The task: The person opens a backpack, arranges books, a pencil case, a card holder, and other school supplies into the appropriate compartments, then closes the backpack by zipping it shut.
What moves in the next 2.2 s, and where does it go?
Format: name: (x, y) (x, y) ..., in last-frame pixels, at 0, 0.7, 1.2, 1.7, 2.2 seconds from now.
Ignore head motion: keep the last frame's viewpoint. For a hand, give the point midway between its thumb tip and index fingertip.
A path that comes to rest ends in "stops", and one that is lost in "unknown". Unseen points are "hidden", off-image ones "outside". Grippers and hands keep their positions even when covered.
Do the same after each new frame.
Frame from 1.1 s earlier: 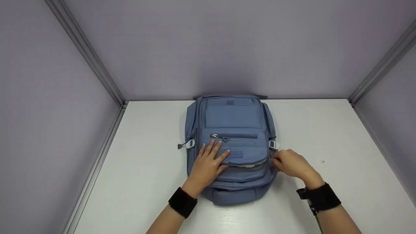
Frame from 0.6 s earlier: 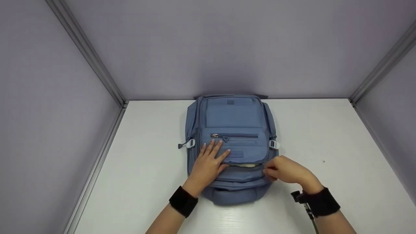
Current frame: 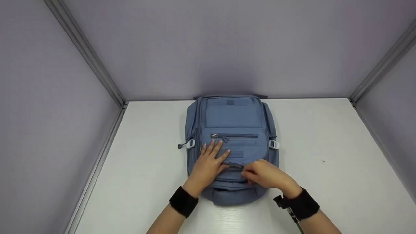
left hand: (230, 158) (230, 161) (237, 170) (236, 172) (232, 171)
right hand: (244, 176) (239, 173) (239, 176) (245, 166) (244, 165)

